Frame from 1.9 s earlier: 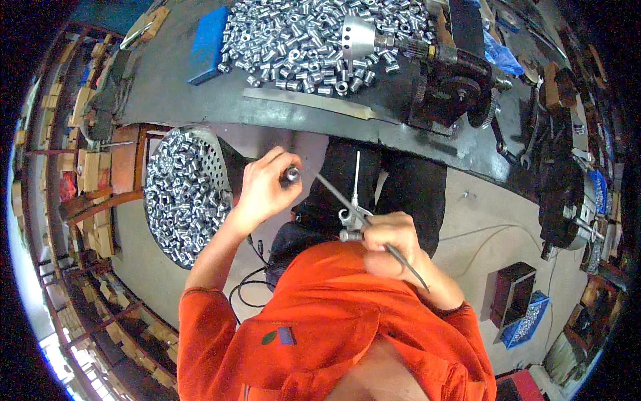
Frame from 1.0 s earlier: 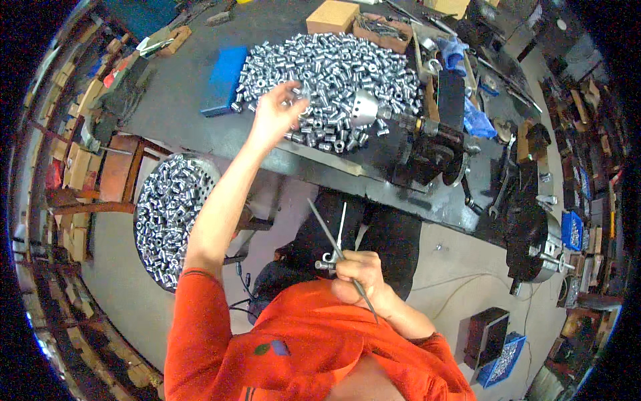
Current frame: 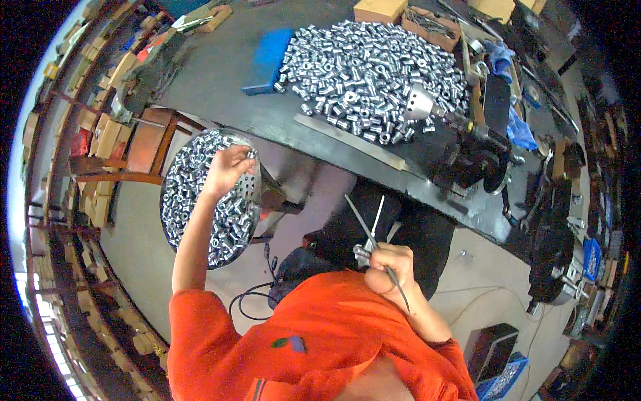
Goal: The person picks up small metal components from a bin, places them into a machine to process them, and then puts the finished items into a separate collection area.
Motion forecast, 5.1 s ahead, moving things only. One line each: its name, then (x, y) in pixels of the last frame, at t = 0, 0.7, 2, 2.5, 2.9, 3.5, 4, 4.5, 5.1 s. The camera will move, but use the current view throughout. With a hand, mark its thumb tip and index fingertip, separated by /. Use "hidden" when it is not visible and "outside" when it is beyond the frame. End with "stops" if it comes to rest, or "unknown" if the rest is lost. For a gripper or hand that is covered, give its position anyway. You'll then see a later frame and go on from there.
thin metal file: (379, 250) (370, 243) (387, 260) (372, 246) (389, 245) (379, 246) (376, 247) (370, 241) (375, 240)
metal plug gauge: (363, 253) (354, 243) (371, 267) (353, 248) (373, 260) (366, 248) (357, 248) (355, 241) (361, 238)
small metal sleeve: (250, 154) (339, 234) (322, 200) (345, 197) (328, 66) hidden hidden hidden hidden
small metal sleeve: hidden hidden hidden hidden hidden (229, 177) (303, 200) (343, 235) (350, 230)
left hand: (252, 164)/(252, 154) (337, 242)/(344, 231) (322, 205)/(327, 193) (341, 202)/(349, 187) (329, 80)/(326, 62) (230, 183)/(229, 176) (300, 209)/(306, 198) (337, 244)/(345, 228) (351, 241)/(359, 228)
right hand: (366, 273)/(385, 270) (359, 264)/(368, 261) (378, 285)/(399, 280) (363, 263)/(378, 264) (376, 268)/(394, 269) (368, 267)/(386, 266) (365, 267)/(383, 265) (358, 261)/(368, 257) (363, 255)/(373, 253)

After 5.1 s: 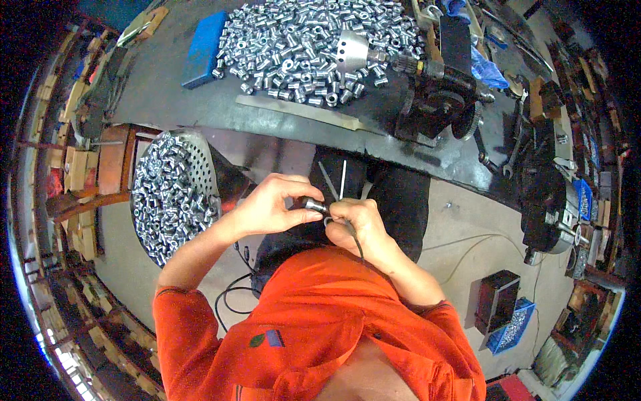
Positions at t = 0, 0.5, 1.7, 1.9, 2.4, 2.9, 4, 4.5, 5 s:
thin metal file: (342, 211) (355, 226) (361, 210) (354, 210) (354, 209) (340, 217) (342, 211) (345, 208) (359, 208)
metal plug gauge: (327, 211) (340, 239) (350, 216) (343, 217) (344, 216) (321, 221) (327, 213) (328, 209) (339, 207)
small metal sleeve: (312, 205) (282, 173) hidden hidden hidden hidden hidden hidden hidden
small metal sleeve: hidden hidden hidden hidden hidden (288, 208) (313, 206) (316, 203) (302, 185)
left hand: (315, 215)/(321, 201) (284, 180)/(287, 167) (192, 128)/(195, 117) (183, 165)/(181, 161) (192, 165)/(185, 163) (279, 192)/(292, 207) (311, 210)/(317, 199) (319, 205)/(321, 202) (303, 194)/(305, 183)
right hand: (331, 228)/(342, 225) (349, 257)/(373, 247) (360, 222)/(374, 232) (352, 226)/(368, 231) (353, 230)/(370, 232) (330, 243)/(350, 235) (334, 228)/(347, 229) (334, 224)/(343, 224) (348, 225)/(364, 228)

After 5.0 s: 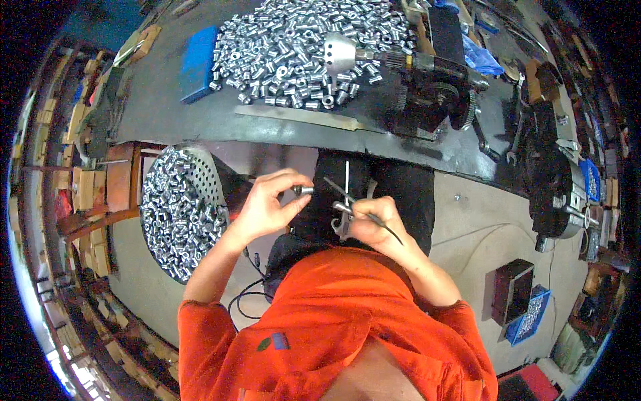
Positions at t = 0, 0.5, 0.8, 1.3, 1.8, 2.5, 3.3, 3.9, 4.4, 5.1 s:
thin metal file: (363, 208) (358, 232) (335, 210) (368, 209) (360, 207) (356, 202) (348, 216) (342, 216) (360, 214) (330, 219)
metal plug gauge: (343, 208) (338, 243) (316, 215) (349, 214) (349, 209) (350, 203) (326, 218) (325, 216) (342, 218) (307, 223)
small metal sleeve: hidden hidden hidden hidden hidden (182, 194) (295, 214) (311, 212) (283, 191) (304, 191)
left hand: (307, 198)/(307, 187) (293, 190)/(296, 176) (314, 194)/(319, 178) (304, 80)/(302, 60) (345, 209)/(350, 208) (186, 192)/(184, 192) (285, 207)/(299, 204) (312, 216)/(313, 206) (290, 196)/(290, 183) (302, 194)/(304, 181)
right hand: (353, 225)/(369, 227) (349, 258)/(371, 249) (332, 233)/(347, 228) (357, 229)/(377, 230) (344, 214)/(359, 225) (353, 215)/(370, 222) (340, 232)/(359, 230) (333, 235)/(344, 231) (349, 237)/(370, 233) (326, 241)/(341, 235)

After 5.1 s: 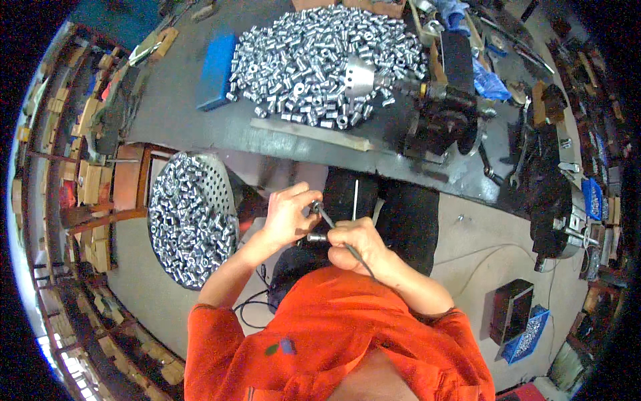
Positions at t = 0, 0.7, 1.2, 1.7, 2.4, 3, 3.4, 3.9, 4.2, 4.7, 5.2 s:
thin metal file: (340, 235) (373, 228) (362, 229) (355, 233) (350, 230) (359, 254) (342, 235) (365, 233) stops
metal plug gauge: (317, 238) (362, 237) (353, 239) (341, 239) (333, 230) (343, 265) (318, 238) (349, 243) (355, 241) (351, 240) (347, 237)
small metal sleeve: hidden hidden (195, 173) (253, 191) (320, 225) (295, 202) (314, 210) (284, 47) hidden hidden hidden
left hand: (312, 209)/(315, 196) (224, 124)/(220, 118) (199, 176)/(190, 171) (249, 195)/(251, 185) (322, 231)/(326, 224) (296, 205)/(297, 194) (312, 214)/(317, 200) (299, 60)/(291, 45) (212, 143)/(211, 127) (204, 190)/(199, 190) (229, 189)/(225, 175)
right hand: (334, 255)/(350, 250) (370, 246)/(386, 248) (359, 253)/(378, 249) (350, 256)/(368, 251) (342, 248)/(351, 244) (354, 282)/(377, 270) (335, 257)/(352, 250) (357, 259)/(378, 258) (358, 255)/(376, 254) (355, 255)/(373, 254) (351, 254)/(371, 252)

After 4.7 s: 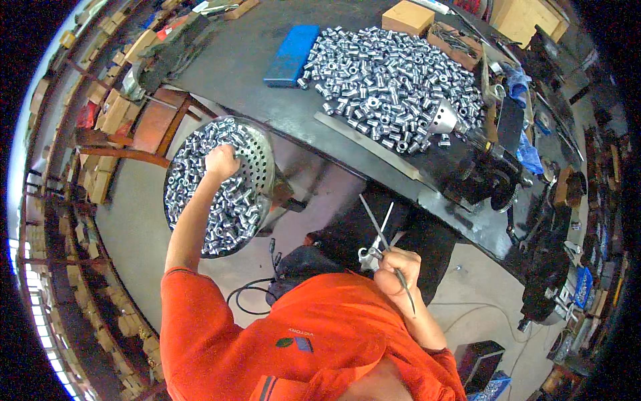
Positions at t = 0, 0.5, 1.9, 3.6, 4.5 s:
metal plug gauge: (378, 255) (375, 251) (377, 238) (385, 251) (366, 247)
small metal sleeve: hidden (272, 157) (359, 219) hidden hidden
small metal sleeve: hidden hidden hidden (228, 152) (341, 220)
left hand: (236, 161)/(231, 159) (272, 168)/(273, 154) (356, 227)/(362, 218) (230, 162)/(233, 152) (330, 206)/(347, 220)
right hand: (377, 270)/(394, 273) (374, 267)/(391, 270) (381, 256)/(394, 262) (381, 268)/(401, 268) (372, 269)/(387, 267)

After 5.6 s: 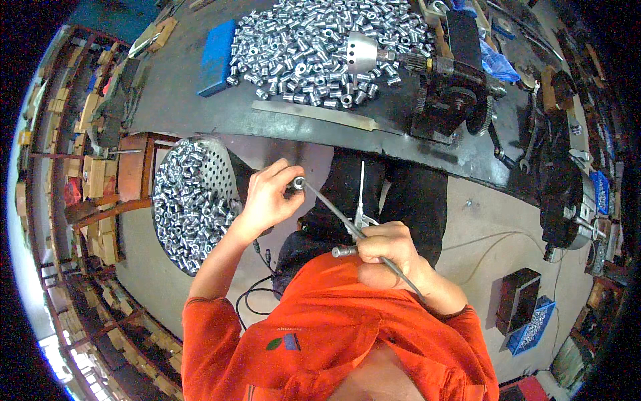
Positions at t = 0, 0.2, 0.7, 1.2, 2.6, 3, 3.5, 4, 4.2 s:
thin metal file: (365, 237) (359, 231) (369, 214) (368, 216) (353, 221) (362, 217) stops
metal plug gauge: (345, 252) (337, 239) (352, 226) (354, 224) (330, 222) (342, 221) (335, 212) (338, 216) (339, 215)
small metal sleeve: (297, 183) (305, 190) (310, 84) hidden hidden hidden hidden hidden hidden
small metal sleeve: hidden hidden hidden hidden hidden (299, 204) (310, 204) (325, 211) (324, 209)
left hand: (299, 190)/(300, 177) (304, 196)/(308, 181) (310, 93)/(308, 77) (228, 129)/(222, 119) (214, 159)/(218, 159) (292, 190)/(295, 195) (306, 193)/(316, 202) (325, 219)/(328, 202) (325, 215)/(328, 202)
right hand: (361, 269)/(383, 258) (352, 257)/(372, 248) (359, 244)/(378, 242) (361, 238)/(376, 240) (347, 238)/(365, 238) (350, 241)/(367, 240) (350, 232)/(364, 228) (345, 234)/(356, 229) (352, 234)/(364, 231)

